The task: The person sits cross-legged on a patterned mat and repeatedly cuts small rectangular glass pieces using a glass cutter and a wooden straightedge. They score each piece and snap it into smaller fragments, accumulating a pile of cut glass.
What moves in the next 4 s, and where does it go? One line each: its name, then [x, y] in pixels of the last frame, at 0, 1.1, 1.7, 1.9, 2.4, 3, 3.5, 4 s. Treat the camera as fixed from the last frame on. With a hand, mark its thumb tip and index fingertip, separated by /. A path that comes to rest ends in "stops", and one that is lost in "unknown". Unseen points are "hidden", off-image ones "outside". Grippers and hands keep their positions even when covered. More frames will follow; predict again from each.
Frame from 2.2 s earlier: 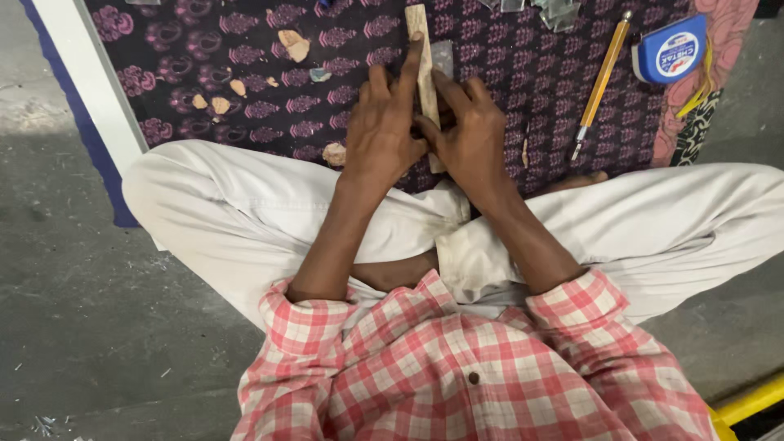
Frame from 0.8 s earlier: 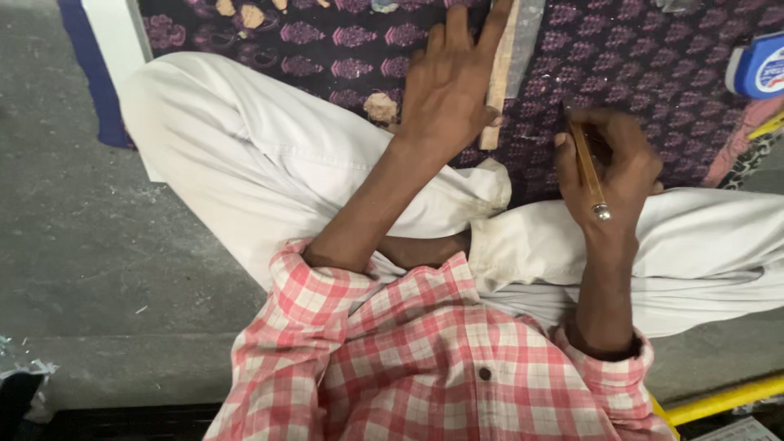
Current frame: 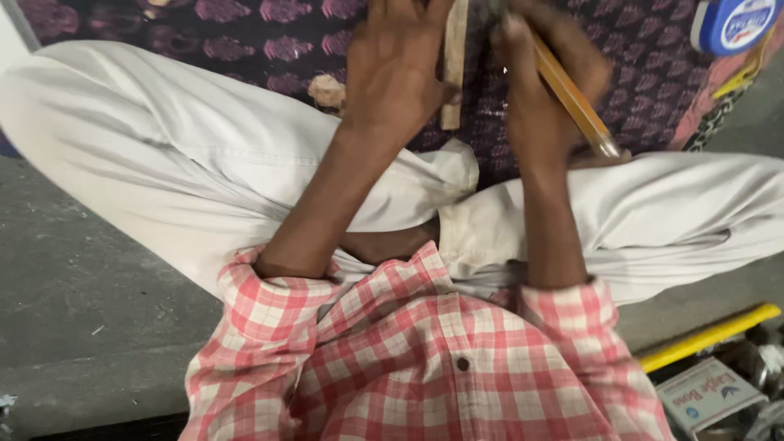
wooden straightedge: [454, 55] [456, 17] [456, 30] [462, 11] [480, 25] [553, 16] outside outside
yellow glass cutter: [564, 88] [507, 57] [502, 134] [520, 132] [570, 110] [543, 104] [536, 111] [478, 103]
left hand: [448, 90]/outside [427, 62]/outside [444, 94]/outside [449, 91]/outside [466, 81]/outside outside outside outside
right hand: [517, 32]/[515, 25] [483, 10]/outside [481, 102]/[483, 86] [503, 100]/[499, 80] [556, 67]/[552, 49] [548, 60]/[558, 51] [520, 120]/[497, 131] [498, 125]/[473, 115]

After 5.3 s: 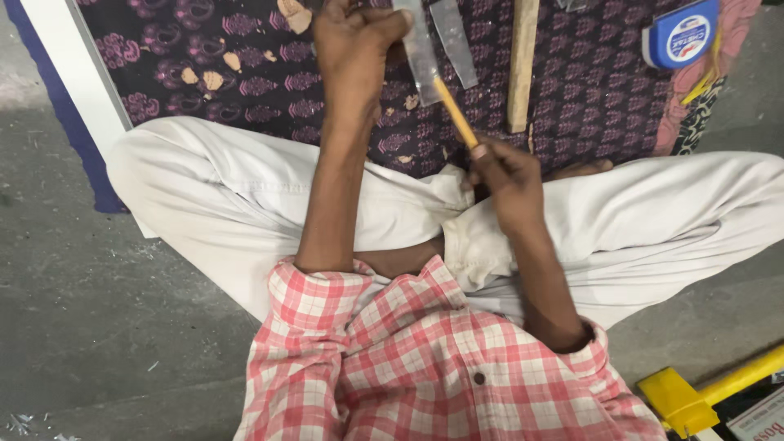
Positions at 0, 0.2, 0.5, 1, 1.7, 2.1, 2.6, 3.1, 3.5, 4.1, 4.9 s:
wooden straightedge: [523, 55] [523, 55] [523, 55] [523, 55] [523, 55] [523, 55] [523, 55] [523, 55] [525, 37] [490, 20] [474, 21]
yellow glass cutter: [461, 125] [439, 139] [438, 139] [438, 139] [438, 139] [436, 138] [437, 132] [432, 132] [452, 133] stops
rectangular glass strip: [419, 51] [405, 43] [409, 44] [423, 22] outside stops
narrow tapered glass strip: [454, 43] [454, 43] [454, 43] [431, 66] outside stops
triangular glass piece: hidden hidden hidden hidden outside outside outside outside outside [461, 29] [454, 27]
left hand: [404, 14]/outside [391, 13]/outside [388, 22]/outside [378, 11]/outside outside outside outside outside outside [436, 55]/[434, 31] [446, 49]/outside
right hand: [473, 149]/[463, 135] [468, 143]/[470, 133] [446, 60]/[465, 40] [408, 45]/[403, 52] [402, 71]/[439, 101] [426, 142]/[456, 128] [425, 148]/[445, 136] [428, 145]/[447, 132] [511, 79]/[542, 81] [490, 67]/[506, 52] [469, 59]/[487, 40]

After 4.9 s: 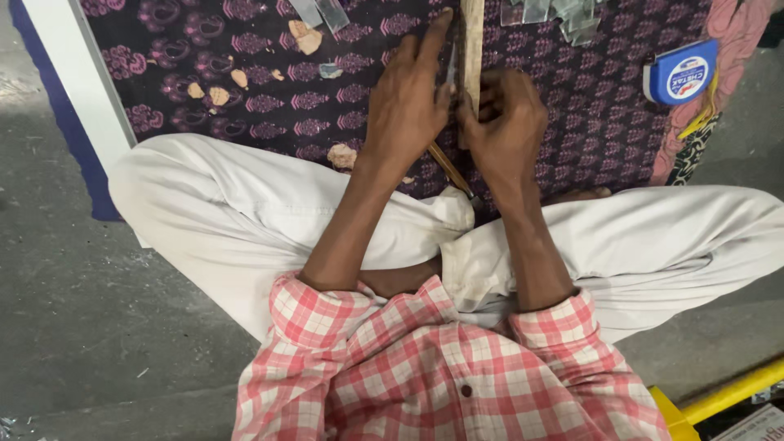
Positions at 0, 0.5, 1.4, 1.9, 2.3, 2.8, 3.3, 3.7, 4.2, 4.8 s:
wooden straightedge: [472, 61] [467, 71] [511, 82] [538, 90] [533, 86] [441, 77] [442, 88] [442, 95] [441, 100] [441, 111]
triangular glass piece: [452, 67] [461, 83] [477, 113] [490, 105] [494, 98] [455, 59] [455, 64] [454, 71] stops
left hand: [443, 86]/[438, 10] [448, 68]/[447, 56] outside [476, 105]/[474, 82] [485, 82]/[488, 70] [426, 91]/[418, 29] [446, 104]/[425, 33] [447, 103]/[424, 45] [446, 108]/[423, 52] [449, 109]/[432, 57]

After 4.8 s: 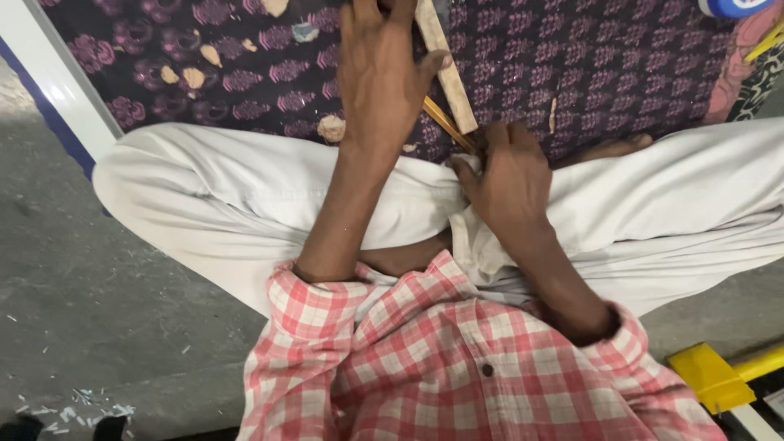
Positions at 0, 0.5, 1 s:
yellow glass cutter: [448, 126] [472, 166] [712, 105]
left hand: [443, 57]/outside [438, 63]/[412, 4] [439, 62]/[407, 16]
right hand: [454, 159]/[484, 138] [494, 201]/[508, 184] [711, 118]/[687, 93]

